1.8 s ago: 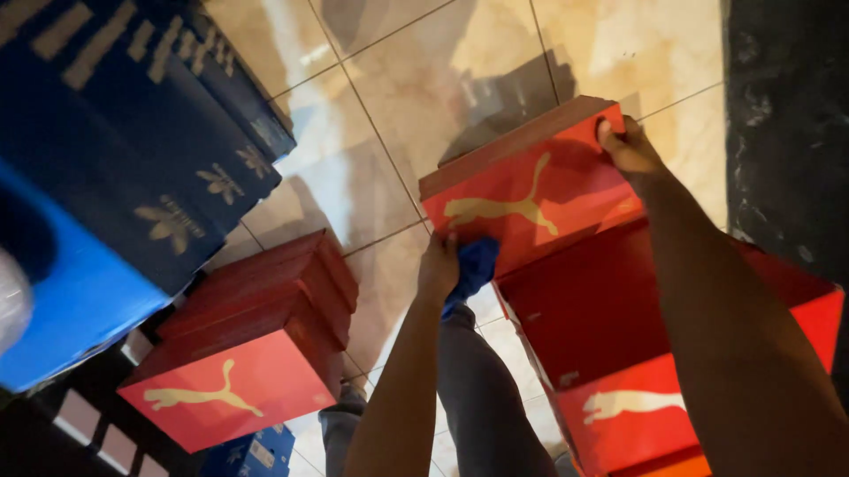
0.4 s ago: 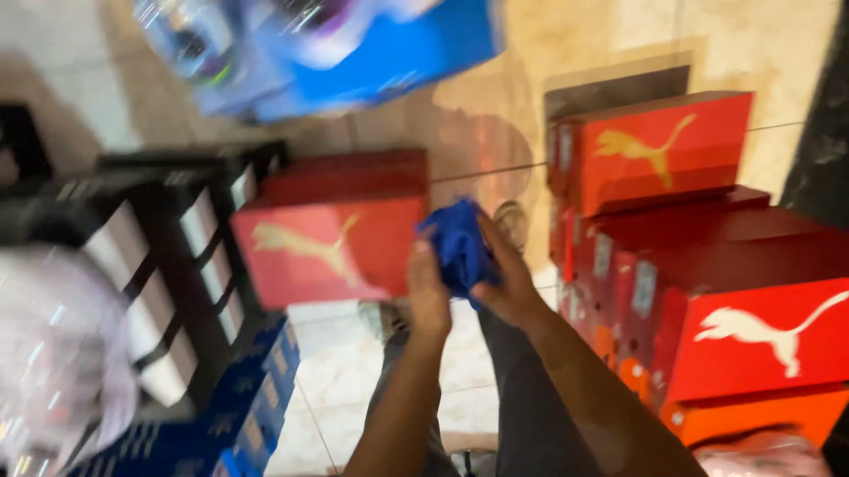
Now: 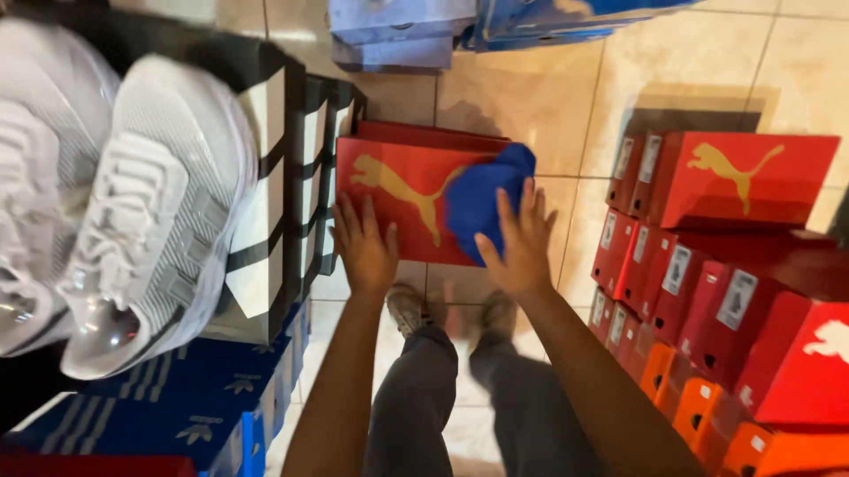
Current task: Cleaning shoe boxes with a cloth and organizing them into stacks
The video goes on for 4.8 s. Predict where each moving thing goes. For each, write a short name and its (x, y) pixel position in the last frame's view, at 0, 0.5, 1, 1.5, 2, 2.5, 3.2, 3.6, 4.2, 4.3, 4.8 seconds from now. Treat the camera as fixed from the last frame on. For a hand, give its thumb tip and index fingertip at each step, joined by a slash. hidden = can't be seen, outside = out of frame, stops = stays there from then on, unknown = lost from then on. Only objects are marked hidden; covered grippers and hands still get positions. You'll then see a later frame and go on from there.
blue cloth: (484, 199) (488, 188) (429, 163) (394, 149) (403, 200) (401, 176) (440, 179) (517, 228) (520, 247) (525, 237) (515, 257)
red Puma shoe box: (424, 201) (432, 221) (445, 221) (447, 216) (442, 209) (444, 215) (440, 208) (432, 202) (434, 201) (434, 200) (438, 206)
left hand: (397, 228)/(374, 201) (372, 220)/(350, 194) (372, 213)/(354, 185) (369, 214)/(351, 184) (364, 221)/(349, 190) (345, 219)/(322, 190) (349, 208)/(337, 181) (367, 201)/(339, 173) (370, 196)/(342, 169) stops
right hand: (477, 236)/(496, 194) (472, 218)/(482, 176) (424, 175)/(432, 149) (394, 162)/(391, 144) (407, 232)/(399, 196) (396, 196)/(397, 156) (434, 201)/(445, 161) (495, 250)/(516, 214) (514, 244)/(519, 228) (524, 224)/(526, 210) (519, 238)/(528, 223)

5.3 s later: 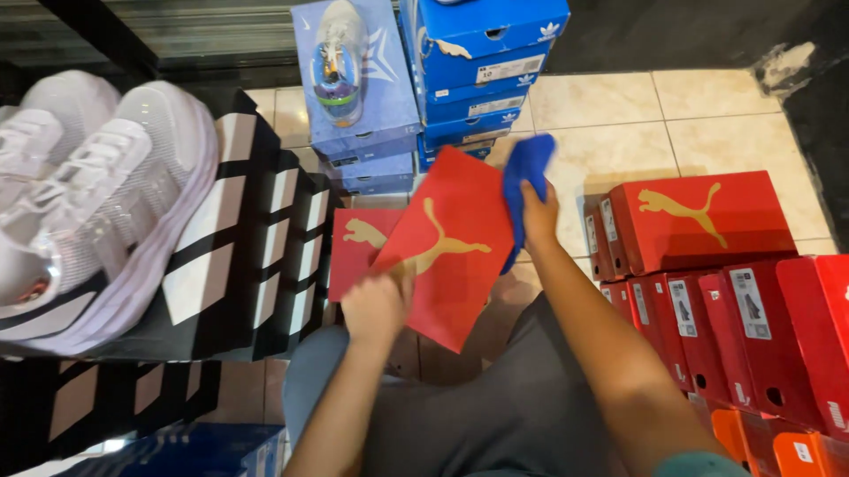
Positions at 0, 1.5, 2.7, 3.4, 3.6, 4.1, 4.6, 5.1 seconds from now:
blue cloth: (525, 183) (533, 237) (520, 255) (537, 260) (537, 282) (365, 322) (354, 322) (334, 298)
red Puma shoe box: (444, 246) (450, 255) (412, 239) (446, 253) (460, 264) (410, 260) (406, 265) (405, 266)
left hand: (411, 281)/(386, 277) (406, 244)/(393, 251) (390, 258)/(362, 259) (403, 256)/(390, 242) (412, 258)/(400, 242) (290, 293)/(322, 266) (304, 289)/(310, 272) (302, 287)/(312, 275)
right hand: (523, 181)/(538, 178) (552, 211)/(548, 214) (545, 239)/(549, 237) (535, 241)/(533, 236) (529, 245)/(528, 240) (348, 362)/(330, 314) (343, 344)/(331, 300) (324, 284)/(320, 251)

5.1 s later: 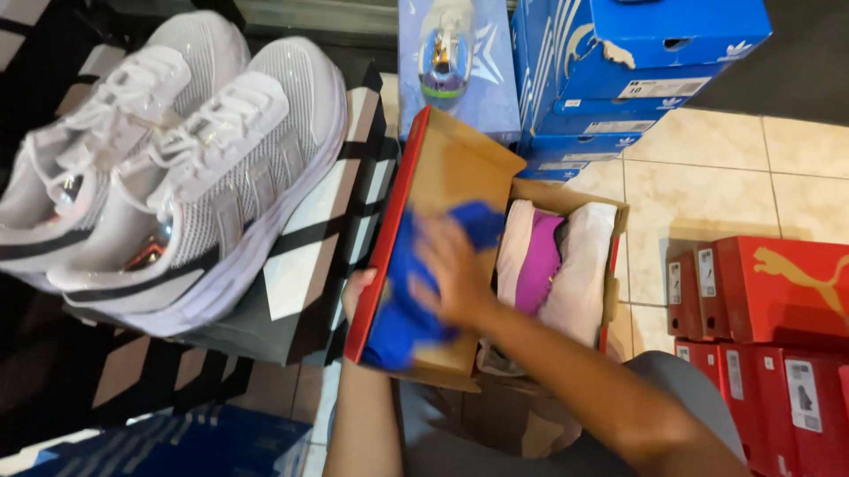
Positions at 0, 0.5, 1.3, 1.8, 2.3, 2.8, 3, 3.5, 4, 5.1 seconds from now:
blue cloth: (418, 285) (450, 319) (430, 246) (462, 244) outside (610, 342) (667, 309) (624, 306) (759, 353) outside
red Puma shoe box: (497, 265) (504, 260) (500, 248) (499, 256) (542, 276) (511, 285) (513, 293) (497, 294) (529, 344) (764, 286)
left hand: (383, 266)/(395, 254) (380, 264)/(394, 246) (375, 264)/(400, 228) (380, 259)/(422, 218) (531, 278)/(529, 234) (531, 282)/(501, 230) (516, 278)/(503, 231) (474, 265)/(446, 247) (523, 260)/(464, 247) (810, 208)/(755, 218)
right hand: (410, 267)/(412, 231) (450, 329)/(436, 300) (413, 238)/(420, 206) (463, 224)/(459, 198) (808, 415)/(783, 410) (607, 301)/(607, 297) (661, 282)/(665, 292) (607, 276)/(616, 271) (738, 317)/(733, 306) outside

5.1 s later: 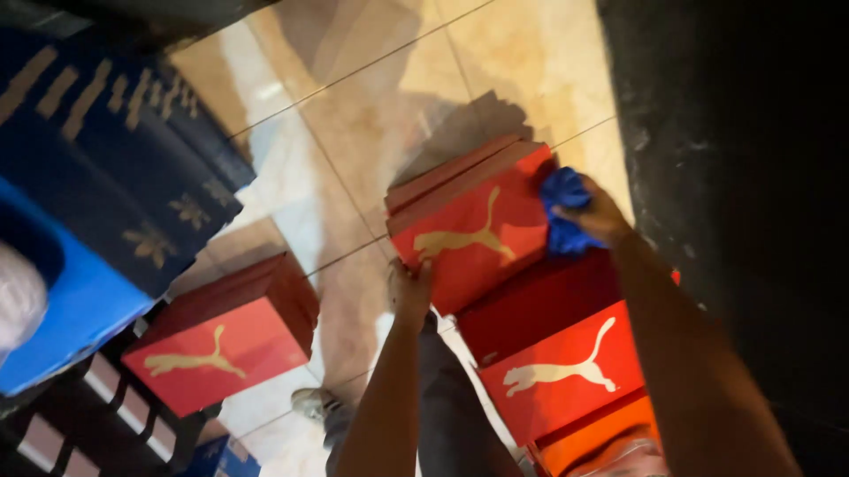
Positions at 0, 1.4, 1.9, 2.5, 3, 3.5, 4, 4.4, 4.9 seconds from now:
blue cloth: (568, 212) (363, 371) (306, 310) (324, 312) (329, 313) (298, 341) (292, 324) (270, 284) (326, 270)
red Puma shoe box: (475, 232) (502, 180) stops
red Puma shoe box: (219, 355) (219, 355) (219, 355) (259, 372) (262, 374) (262, 396) (264, 389) (268, 377) (269, 365)
left hand: (432, 259)/(412, 261) (297, 398)/(291, 388) (269, 326)/(242, 320) (281, 326)/(255, 317) (258, 332)/(240, 326) (240, 354)/(216, 347) (248, 344)/(226, 337) (266, 324)/(244, 319) (267, 321)/(248, 311)
right hand: (552, 213)/(567, 181) (352, 380)/(371, 327) (305, 319)/(275, 312) (326, 304)/(298, 318) (333, 305)/(308, 313) (297, 351)/(281, 339) (292, 320)/(277, 328) (215, 283)/(213, 270) (286, 255)/(290, 239)

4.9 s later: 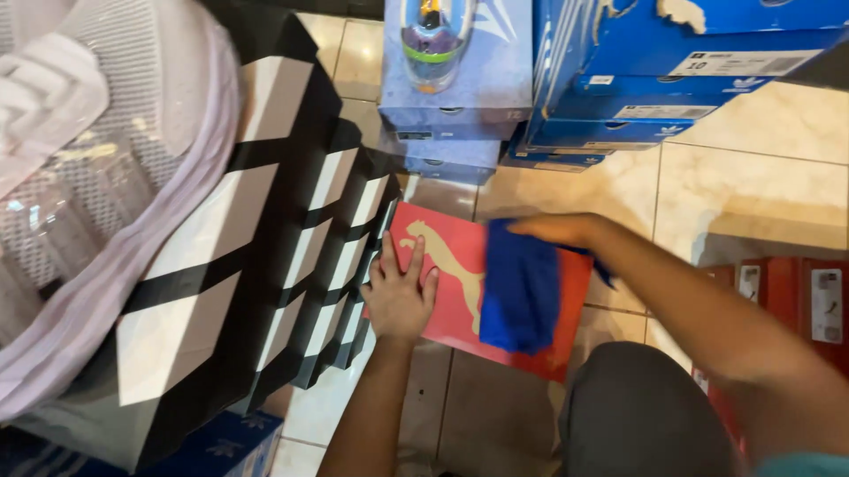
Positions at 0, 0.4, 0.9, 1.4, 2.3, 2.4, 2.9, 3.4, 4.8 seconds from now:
blue cloth: (520, 285) (472, 273) (512, 284) (556, 300) (548, 323) (541, 318) (531, 316) (556, 253) (567, 267)
red Puma shoe box: (478, 289) (483, 292) (485, 290) (486, 279) (496, 290) (494, 291) (493, 287) (492, 262) (508, 266)
left hand: (436, 272)/(424, 242) (435, 276)/(426, 243) (441, 273)/(428, 244) (441, 270)/(431, 242) (434, 264)/(410, 237) (434, 264)/(410, 236) (433, 258)/(408, 233) (448, 303)/(416, 254) (480, 276)/(447, 239)
right hand: (507, 224)/(504, 224) (458, 220)/(458, 222) (503, 228)/(492, 224) (530, 277)/(507, 264) (544, 310)/(570, 282) (578, 280)/(600, 267) (573, 334)/(578, 335) (614, 251)/(631, 245) (566, 237)/(558, 238)

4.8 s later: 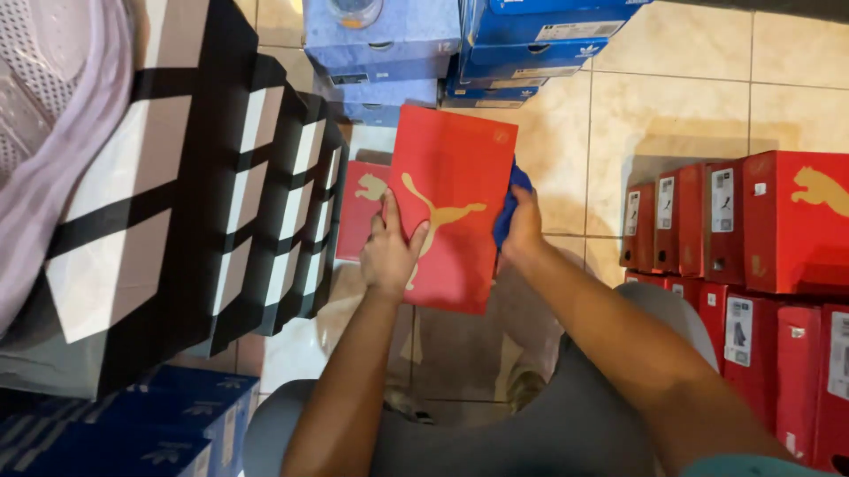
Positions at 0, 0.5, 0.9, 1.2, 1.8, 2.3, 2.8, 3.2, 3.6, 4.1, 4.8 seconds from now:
blue cloth: (509, 205) (472, 304) (440, 358) (541, 190) (431, 222) (372, 123) (369, 157) (365, 136) (368, 123) (396, 134) (363, 223)
red Puma shoe box: (448, 209) (449, 200) (438, 197) (444, 200) (428, 213) (393, 216) stops
left hand: (424, 223)/(387, 190) (427, 214)/(386, 186) (425, 216)/(383, 190) (424, 219)/(382, 190) (339, 178)/(354, 146) (322, 205)/(296, 153) (316, 207)/(292, 153) stops
right hand: (506, 175)/(500, 177) (486, 279)/(468, 277) (441, 342)/(441, 339) (529, 198)/(540, 177) (424, 233)/(451, 176) (347, 152)/(367, 113) (358, 193)/(363, 153) (349, 190)/(356, 143) (356, 155)/(370, 115) (381, 154)/(404, 120) (351, 244)/(357, 205)

